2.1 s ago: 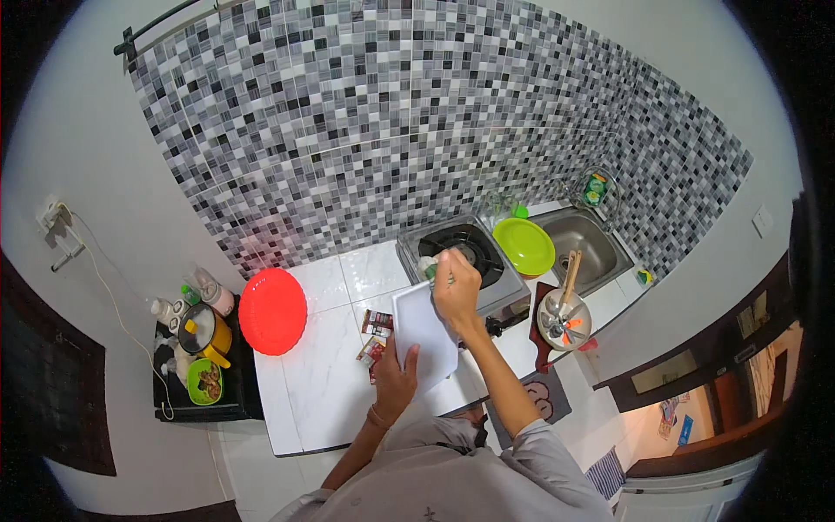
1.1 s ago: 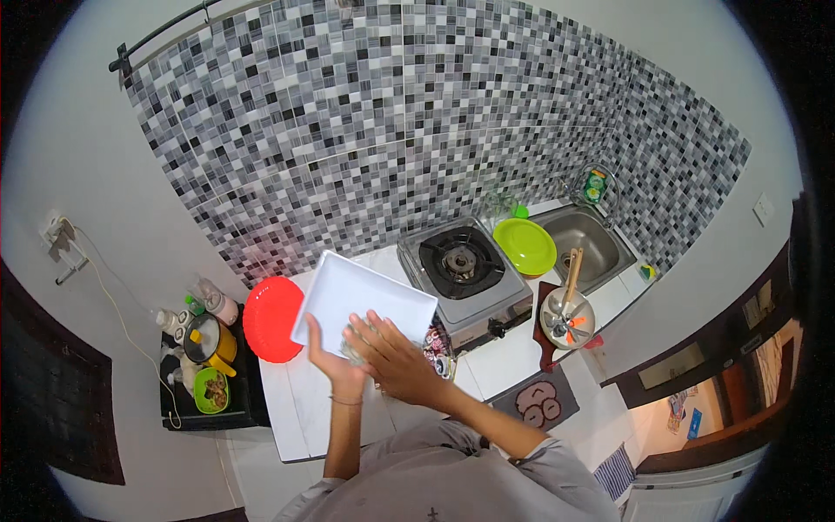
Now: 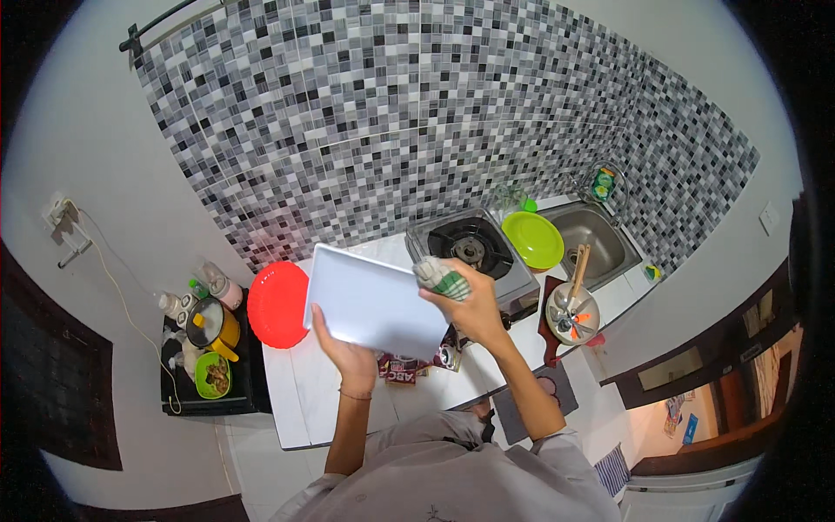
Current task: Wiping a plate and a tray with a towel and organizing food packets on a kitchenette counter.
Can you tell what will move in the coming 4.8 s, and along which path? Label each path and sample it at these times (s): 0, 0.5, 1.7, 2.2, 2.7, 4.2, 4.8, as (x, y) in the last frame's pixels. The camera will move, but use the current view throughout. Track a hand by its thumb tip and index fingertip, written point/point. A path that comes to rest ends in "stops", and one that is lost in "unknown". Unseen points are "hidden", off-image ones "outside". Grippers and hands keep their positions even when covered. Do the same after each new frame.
white rectangular tray: (377, 304) (386, 301) (428, 341) (421, 351) (412, 357) (393, 331) (377, 312)
green checked towel: (441, 279) (396, 378) (390, 308) (401, 294) (392, 302) (406, 266) (378, 296)
left hand: (313, 308)/(338, 281) (330, 306)/(369, 289) (404, 336)/(395, 355) (398, 353)/(401, 352) (384, 345)/(386, 346) (398, 346)/(387, 341) (342, 312)/(368, 321)
right hand: (424, 298)/(427, 272) (414, 374)/(384, 345) (387, 279)/(401, 281) (382, 287)/(402, 294) (373, 299)/(391, 298) (392, 255)/(399, 266) (394, 312)/(379, 273)

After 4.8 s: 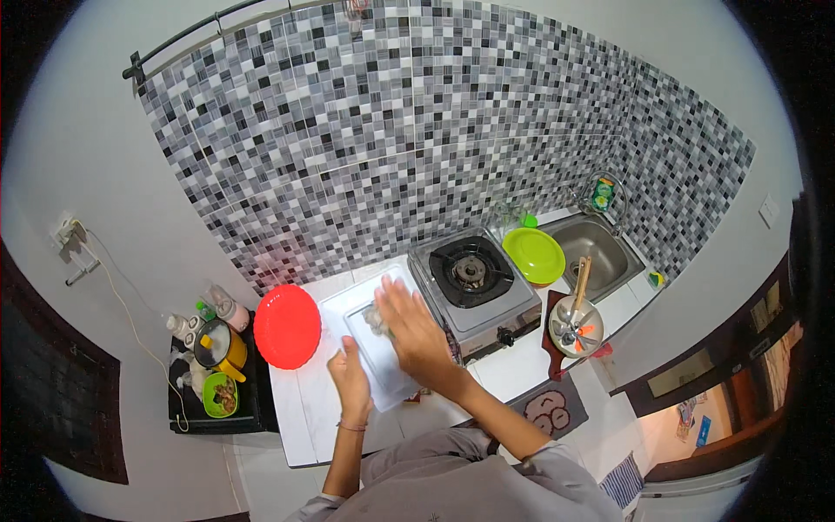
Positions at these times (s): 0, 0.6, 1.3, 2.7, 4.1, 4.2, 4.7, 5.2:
white rectangular tray: (377, 334) (389, 340) (386, 347) (401, 339) (346, 360) (353, 334) (351, 294) (358, 290)
green checked towel: (377, 318) (388, 317) (398, 297) (411, 354) (390, 417) stops
left hand: (343, 335)/(370, 343) (360, 346)/(374, 362) (353, 347)/(370, 366) (376, 401)/(372, 362) (318, 365)/(326, 362) (322, 346)/(325, 342) (334, 305)/(324, 288) (340, 308)/(325, 286)
right hand: (393, 334)/(377, 297) (410, 319)/(388, 302) (406, 300)/(397, 279) (366, 365)/(352, 329) (387, 342)/(384, 339) (391, 326)/(388, 324) (390, 293)/(388, 293) (391, 294)/(388, 292)

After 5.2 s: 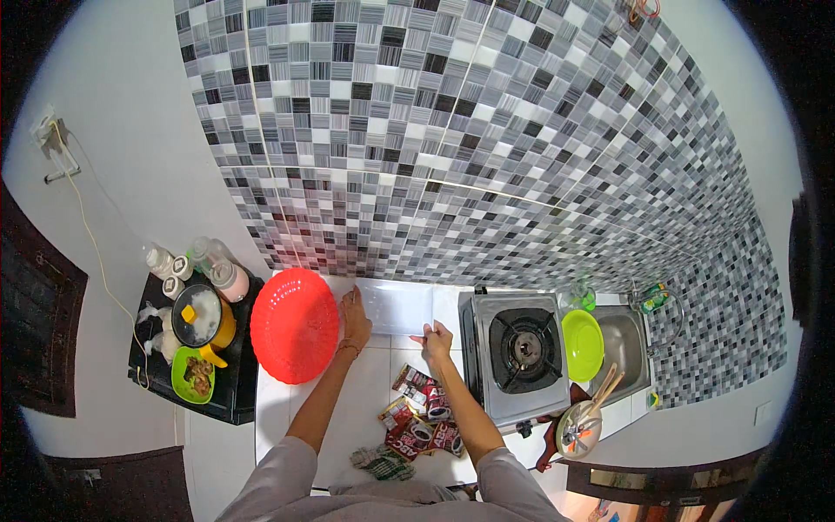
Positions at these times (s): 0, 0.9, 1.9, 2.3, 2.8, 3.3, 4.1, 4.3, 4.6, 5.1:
left hand: (364, 316)/(356, 285) (363, 322)/(355, 291) (311, 458)/(309, 443) (331, 489)/(322, 475) outside outside outside/(165, 515) (158, 510)/(153, 501) (131, 455)/(126, 443) (147, 378)/(146, 361)
right hand: (427, 323)/(424, 318) (424, 325)/(427, 324) (469, 449)/(476, 432) (456, 463)/(457, 448) (413, 506)/(407, 495) (334, 520)/(324, 510) (189, 420)/(182, 409) (164, 359)/(155, 344) (176, 349)/(160, 325) (177, 341)/(176, 337)

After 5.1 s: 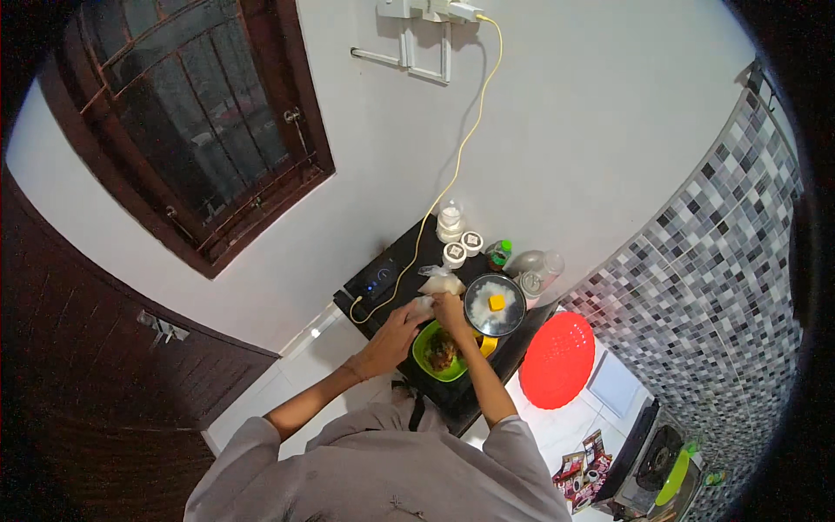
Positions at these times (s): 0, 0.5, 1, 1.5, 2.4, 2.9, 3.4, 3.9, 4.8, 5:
small plastic bag of grains: (420, 309) (419, 311) (418, 312) (413, 302) (477, 478) (527, 464) (583, 402) (572, 336) stops
plump plastic bag of grains: (444, 283) (444, 283) (453, 280) (448, 268) (328, 434) (372, 450) (486, 464) (505, 450) (494, 453) (496, 452)
left hand: (413, 332)/(425, 315) (429, 281)/(443, 259) (446, 272)/(454, 260) (437, 250)/(441, 246) (323, 416)/(322, 421) (367, 425)/(366, 431) (469, 444)/(469, 450) (485, 442)/(491, 449) stops
right hand: (429, 302)/(427, 297) (418, 304)/(420, 301) (428, 305)/(428, 300) (428, 297)/(424, 287) (503, 484)/(502, 485) (551, 469)/(551, 466) (602, 395)/(598, 398) (589, 325)/(586, 328) (568, 339)/(581, 323) (560, 343)/(578, 321)

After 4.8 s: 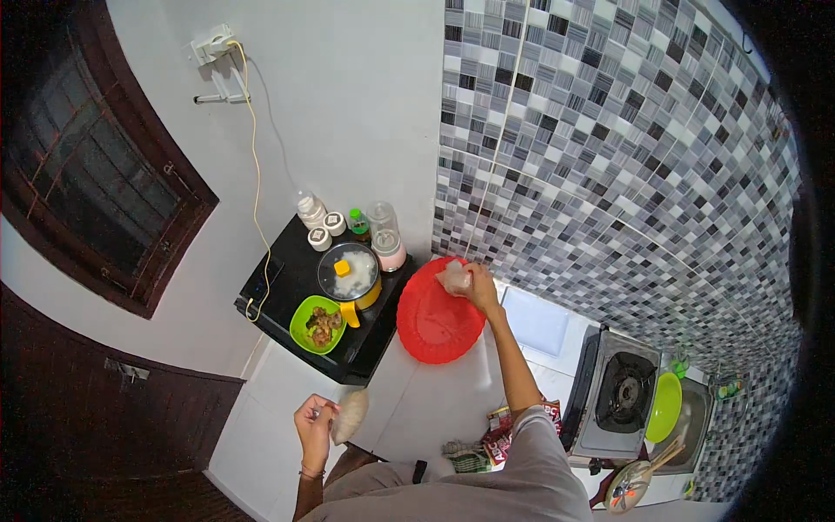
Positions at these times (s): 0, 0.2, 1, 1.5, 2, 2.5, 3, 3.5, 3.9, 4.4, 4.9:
plump plastic bag of grains: (350, 415) (352, 414) (357, 417) (355, 423) (372, 419) (413, 361) (447, 298) stops
left hand: (330, 405)/(336, 409) (332, 405)/(338, 409) (336, 408)/(341, 412) (341, 414)/(345, 417) (381, 417)/(377, 414) (411, 364)/(415, 348) (442, 295)/(447, 283) (439, 307)/(436, 276) (434, 305)/(436, 286) (437, 301)/(440, 285) (423, 315)/(428, 295)
right hand: (455, 286)/(465, 266) (447, 293)/(462, 265) (451, 284)/(463, 264) (477, 270)/(489, 255) (385, 442)/(375, 400) (421, 368)/(428, 349) (455, 312)/(456, 294) (451, 305)/(470, 299) (458, 315)/(470, 299) (467, 315)/(478, 297) (469, 389)/(480, 375)

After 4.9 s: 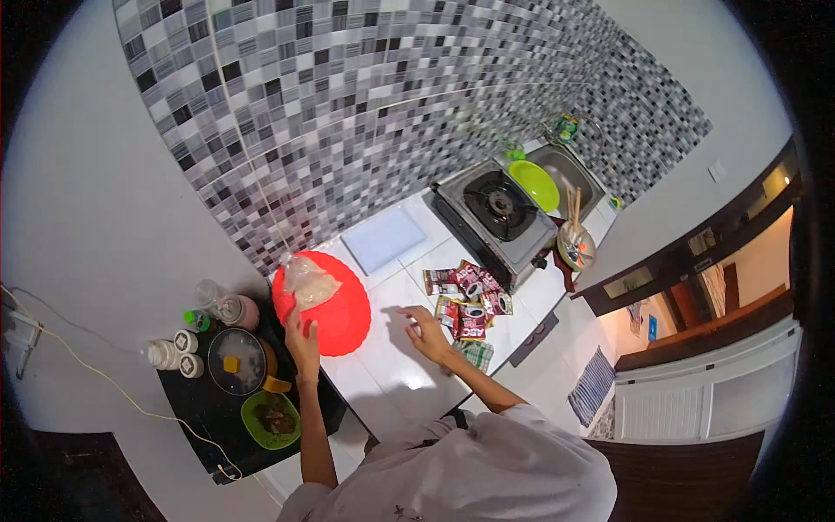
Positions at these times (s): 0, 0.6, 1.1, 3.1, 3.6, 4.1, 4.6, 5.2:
green checked towel: (475, 355) (467, 356) (528, 340) (459, 475) (451, 491) (463, 487) (471, 468) (489, 374)
left hand: (315, 324)/(301, 307) (397, 387)/(392, 378) (459, 346)/(454, 342) (418, 461)/(390, 418) (394, 482)/(375, 428) (436, 478)/(401, 438) (376, 484)/(351, 426) (460, 391)/(438, 366)
right hand: (406, 325)/(400, 309) (462, 366)/(450, 353) (530, 325)/(520, 320) (466, 458)/(404, 442) (456, 469)/(377, 448) (455, 460)/(379, 436) (466, 470)/(428, 439) (465, 375)/(453, 358)

